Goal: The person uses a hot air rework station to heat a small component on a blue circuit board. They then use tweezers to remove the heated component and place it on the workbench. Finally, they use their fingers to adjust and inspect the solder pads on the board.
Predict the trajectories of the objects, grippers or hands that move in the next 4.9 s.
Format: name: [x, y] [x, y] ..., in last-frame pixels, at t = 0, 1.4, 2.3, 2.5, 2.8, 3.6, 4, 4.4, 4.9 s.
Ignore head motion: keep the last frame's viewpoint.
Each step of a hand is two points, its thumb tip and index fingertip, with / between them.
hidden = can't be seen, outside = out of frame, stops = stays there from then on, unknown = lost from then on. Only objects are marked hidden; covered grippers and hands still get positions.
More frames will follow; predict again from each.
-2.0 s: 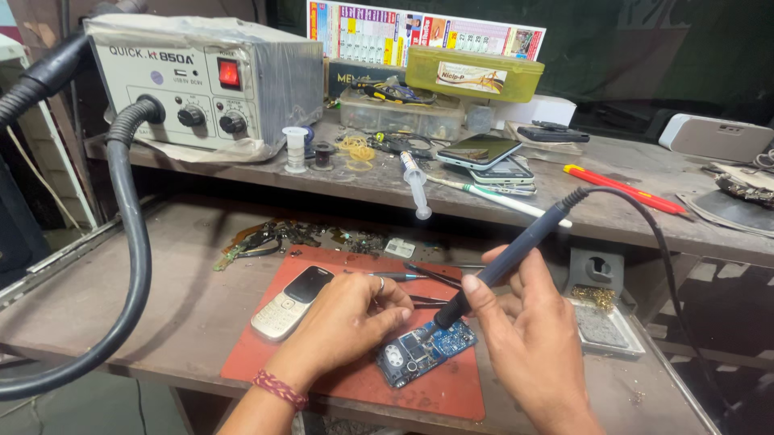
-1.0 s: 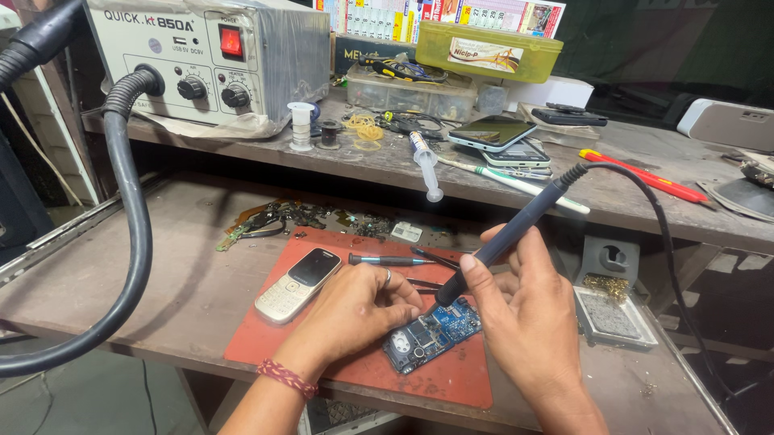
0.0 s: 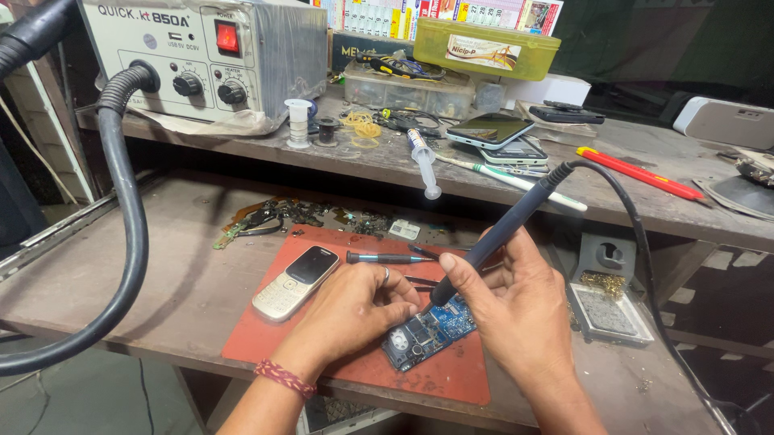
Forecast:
dark blue soldering iron: [502, 232] [543, 258] [550, 270] [546, 268] [542, 269] [536, 267] [535, 267] [537, 266] [541, 261]
left hand: [410, 314]/[410, 308] [417, 317]/[409, 315] [414, 343]/[413, 319] [416, 345]/[410, 323] [419, 347]/[404, 331] stops
right hand: [444, 259]/[472, 257] [490, 270]/[507, 271] [493, 283]/[509, 282] [489, 282]/[505, 280] [482, 284]/[498, 283] [478, 286]/[493, 286] [477, 286]/[493, 286] [479, 285]/[493, 284] [483, 282]/[497, 281]

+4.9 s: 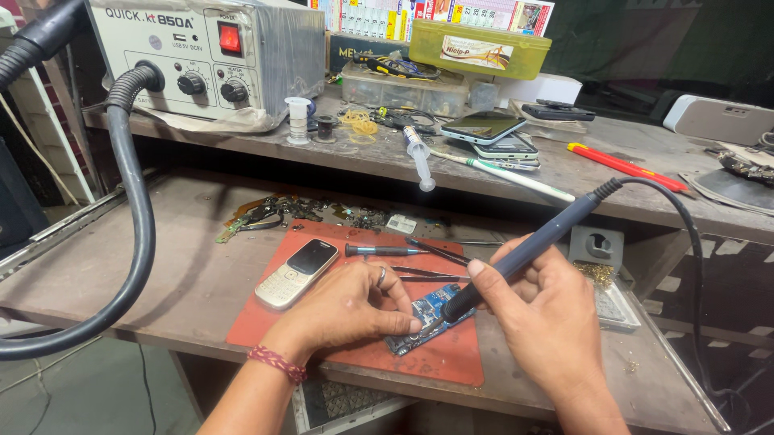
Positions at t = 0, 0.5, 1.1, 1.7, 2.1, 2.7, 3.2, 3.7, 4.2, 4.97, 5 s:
dark blue soldering iron: [532, 247] [526, 248] [528, 247] [532, 249] [533, 250] [529, 253] [528, 252] [531, 256] [531, 254] [512, 255] [512, 255]
right hand: [477, 267]/[491, 267] [472, 270]/[487, 270] [474, 267]/[487, 265] [479, 268]/[492, 264] [480, 271]/[493, 267] [476, 273]/[488, 271] [475, 273]/[488, 270] [480, 282]/[492, 256] [478, 279]/[489, 257] [457, 284]/[472, 262] [456, 284]/[471, 262]

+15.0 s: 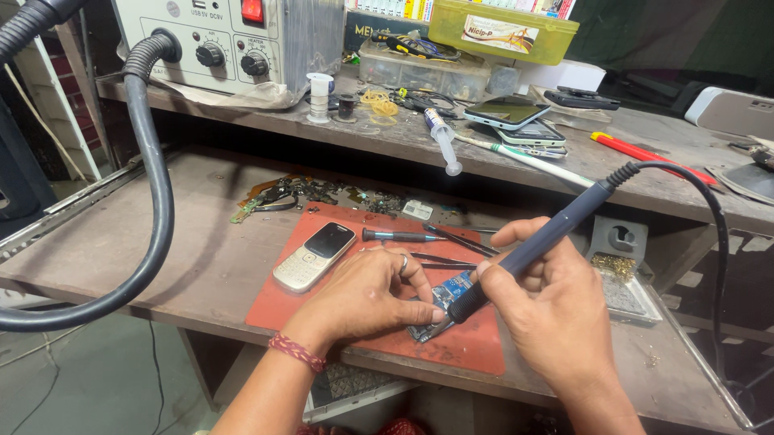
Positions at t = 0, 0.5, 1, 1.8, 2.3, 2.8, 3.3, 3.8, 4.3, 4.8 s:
left hand: [440, 326]/[422, 309] [431, 321]/[422, 309] [435, 324]/[420, 308] [435, 322]/[422, 307] [433, 322]/[421, 309] [436, 323]/[421, 309] [432, 321]/[420, 309] [436, 319]/[421, 305] [433, 320]/[422, 306] [431, 294]/[420, 294]
right hand: [486, 267]/[498, 247] [475, 272]/[488, 250] [476, 273]/[486, 249] [477, 271]/[490, 249] [475, 272]/[488, 250] [478, 269]/[489, 246] [476, 270]/[487, 247] [476, 272]/[489, 250] [474, 272]/[484, 248] [469, 269]/[488, 248]

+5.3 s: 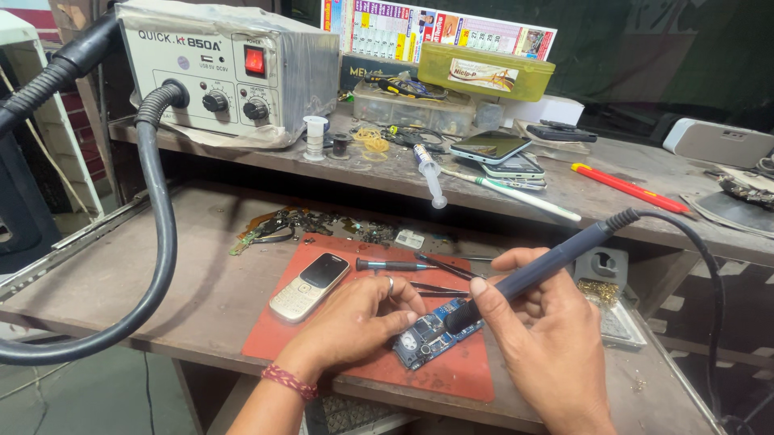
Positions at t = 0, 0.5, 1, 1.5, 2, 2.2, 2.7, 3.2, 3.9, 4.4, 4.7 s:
dark blue soldering iron: [542, 267] [530, 263] [527, 263] [549, 262] [591, 258] [642, 250] [716, 235] [679, 232] [654, 264] stops
left hand: [412, 322]/[414, 317] [418, 326]/[415, 323] [415, 320]/[417, 319] [404, 303]/[415, 307] [415, 311]/[415, 308] [436, 298]/[437, 294] [527, 282]/[521, 273] [565, 279]/[557, 269] [552, 285]/[547, 275] [515, 286]/[509, 283] [461, 284]/[456, 283]
right hand: [476, 284]/[498, 270] [469, 283]/[490, 271] [463, 286]/[485, 272] [481, 279]/[502, 269] [527, 268]/[542, 258] [591, 251]/[592, 250] [663, 236]/[677, 237] [635, 237]/[649, 236] [613, 260]/[621, 252] [599, 292]/[633, 271] [560, 296]/[569, 275]

